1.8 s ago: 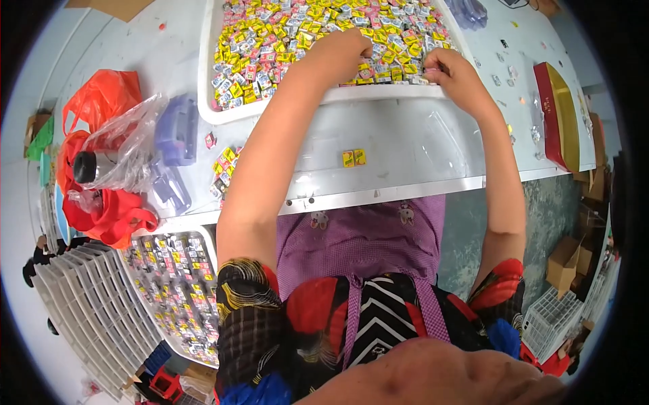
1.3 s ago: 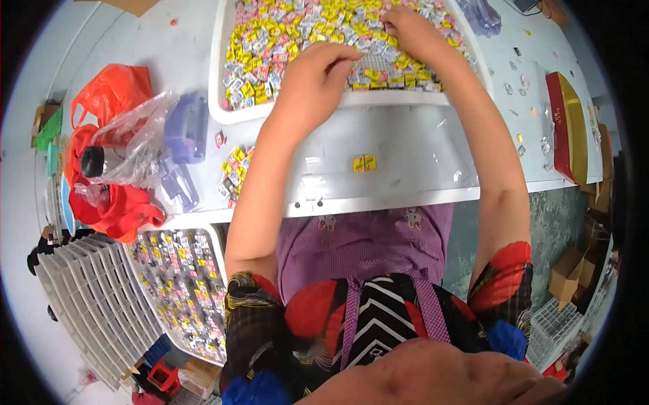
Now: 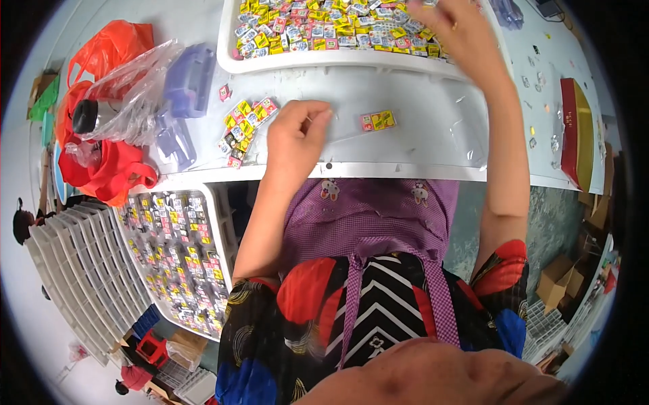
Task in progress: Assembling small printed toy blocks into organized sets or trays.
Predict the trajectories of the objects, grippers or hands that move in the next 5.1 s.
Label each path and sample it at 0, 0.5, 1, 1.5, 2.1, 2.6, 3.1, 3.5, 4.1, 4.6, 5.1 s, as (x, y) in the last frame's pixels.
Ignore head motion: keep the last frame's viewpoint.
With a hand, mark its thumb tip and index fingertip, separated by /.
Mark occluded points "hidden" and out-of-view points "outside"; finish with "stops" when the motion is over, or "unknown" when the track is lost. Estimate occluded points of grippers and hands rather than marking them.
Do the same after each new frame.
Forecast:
black printed block: hidden hidden hidden hidden hidden hidden hidden hidden (397, 106) (354, 127) (354, 127)
left hand: (328, 118)/(326, 111) (321, 129)/(320, 120) (330, 133)/(331, 126) (329, 136)/(332, 127) (396, 1)/outside (393, 2)/(393, 1) outside (340, 119)/(344, 107) (350, 122)/(355, 114) (339, 129)/(340, 121) (340, 125)/(340, 118)
right hand: (420, 19)/(420, 9) (365, 134)/(358, 128) (378, 138)/(358, 127) (389, 129)/(370, 116) (450, 17)/(446, 12) (441, 13)/(437, 10) (457, 1)/outside outside (401, 99)/(392, 90) (381, 123)/(374, 106) (384, 133)/(372, 118)

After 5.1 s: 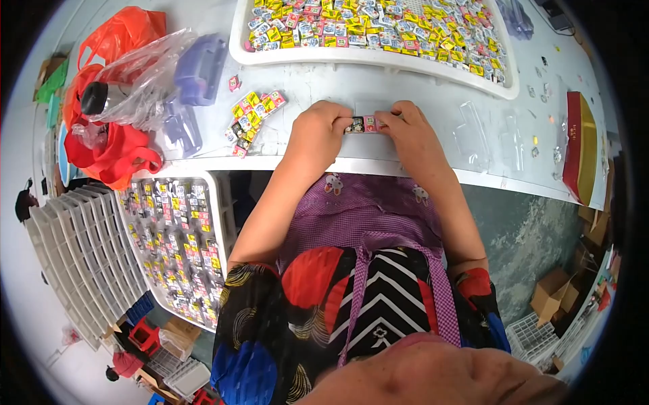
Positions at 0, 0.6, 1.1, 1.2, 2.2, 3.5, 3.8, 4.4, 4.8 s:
left hand: (346, 122)/(346, 115) (342, 121)/(344, 112) (336, 39)/(336, 29) (336, 39)/(336, 28) (328, 6)/(325, 1) (336, 126)/(334, 122) (335, 126)/(335, 124) (325, 122)/(324, 115) (327, 120)/(327, 113)
right hand: (388, 132)/(378, 117) (441, 68)/(433, 51) outside outside outside (439, 121)/(441, 104) (427, 121)/(430, 106) (448, 112)/(433, 98) (452, 106)/(442, 96)

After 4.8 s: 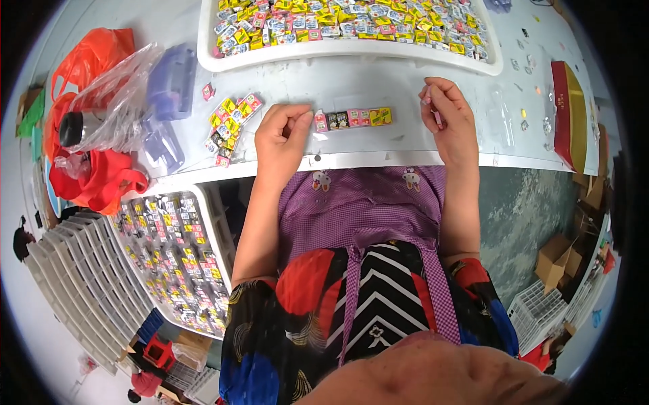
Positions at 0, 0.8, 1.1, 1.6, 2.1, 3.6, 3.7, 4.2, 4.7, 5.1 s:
pink printed block: hidden hidden hidden (458, 24) (473, 29) (472, 33) (474, 34) (462, 37) hidden hidden
left hand: (308, 117)/(306, 110) (305, 121)/(305, 114) (305, 121)/(304, 114) (362, 46)/(368, 32) (387, 31)/(386, 26) (324, 58)/(324, 56) (296, 26)/(295, 24) outside (370, 1)/outside (315, 7)/(321, 0)
right hand: (435, 88)/(423, 79) (487, 22)/(477, 14) (459, 22)/(461, 14) (454, 24)/(459, 24) (462, 28)/(460, 22) (454, 29)/(456, 28) (458, 30)/(459, 28) (449, 40)/(452, 29) (449, 44)/(450, 34) (450, 43)/(450, 35)

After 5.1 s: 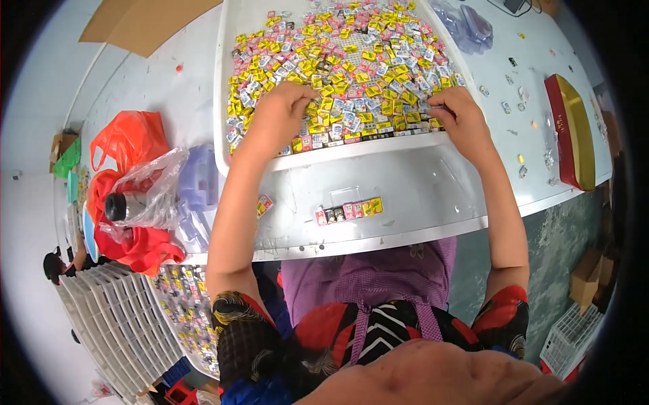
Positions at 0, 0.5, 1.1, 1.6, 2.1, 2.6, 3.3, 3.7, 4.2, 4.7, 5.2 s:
black printed block: hidden hidden hidden hidden (434, 105) (417, 125) (364, 189) stops
left hand: (307, 105)/(311, 97) (311, 112)/(311, 104) (310, 110)/(309, 103) (308, 108)/(307, 99) (304, 106)/(304, 99) (299, 97)/(299, 90) (302, 96)/(303, 90) stops
right hand: (435, 111)/(434, 102) (370, 33)/(361, 17) (385, 44)/(385, 40) (414, 66)/(407, 61) (427, 109)/(420, 98) (420, 134)/(412, 121) (364, 185)/(362, 180) (366, 178)/(355, 170) (364, 178)/(354, 168) (429, 85)/(426, 71) (406, 90)/(412, 88)

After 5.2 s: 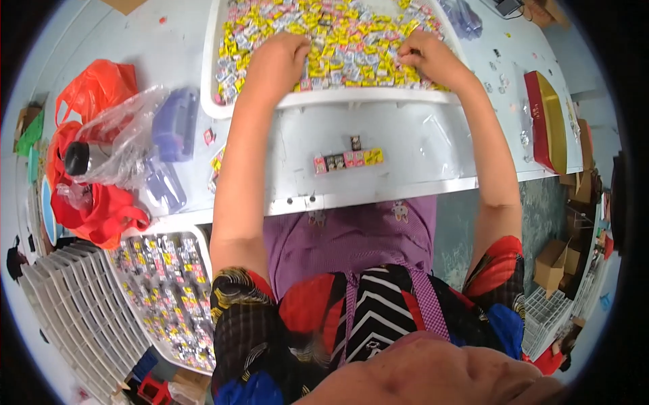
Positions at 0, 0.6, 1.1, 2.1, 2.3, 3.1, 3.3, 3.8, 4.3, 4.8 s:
left hand: (305, 49)/(304, 43) (310, 46)/(306, 46) (330, 137)/(330, 122) (320, 174)/(317, 152) (320, 172)/(320, 148) (318, 168)/(322, 152) (318, 166)/(318, 154) (320, 166)/(316, 155) (326, 175)/(326, 158) (327, 180)/(321, 157)
right hand: (401, 57)/(407, 57) (400, 64)/(402, 62) (423, 82)/(415, 77) (420, 83)/(413, 79) (419, 81)/(412, 76) (419, 80)/(411, 76) (419, 80)/(411, 74) (419, 73)/(414, 62) (367, 169)/(355, 149) (422, 107)/(425, 87)

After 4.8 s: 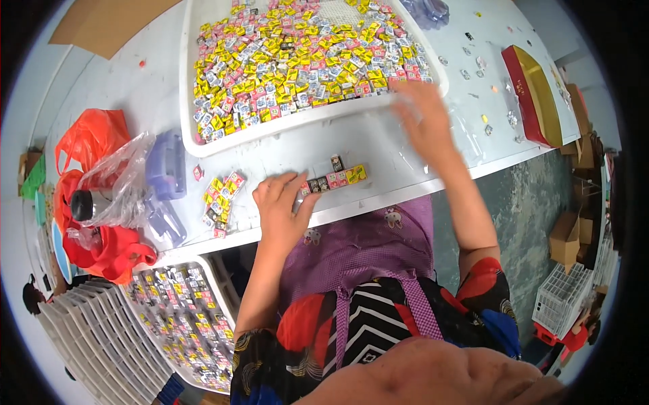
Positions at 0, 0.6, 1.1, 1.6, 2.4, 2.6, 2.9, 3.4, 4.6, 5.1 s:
pink printed block: hidden hidden hidden hidden hidden hidden hidden (366, 58) (422, 49) hidden
left hand: (313, 198)/(304, 177) (312, 197)/(304, 178) (314, 198)/(305, 179) (316, 195)/(306, 175) (309, 191)/(304, 177) (308, 193)/(302, 179) (306, 190)/(301, 175) (296, 187)/(295, 173) unknown
right hand: (393, 110)/(391, 89) (408, 34)/(402, 22) (396, 27)/(397, 21) (303, 32)/(299, 31) (361, 24)/(354, 20) (356, 44)/(353, 38) (345, 45)/(344, 41) (360, 71)/(355, 65) (423, 40)/(408, 40) (384, 57)/(383, 51)

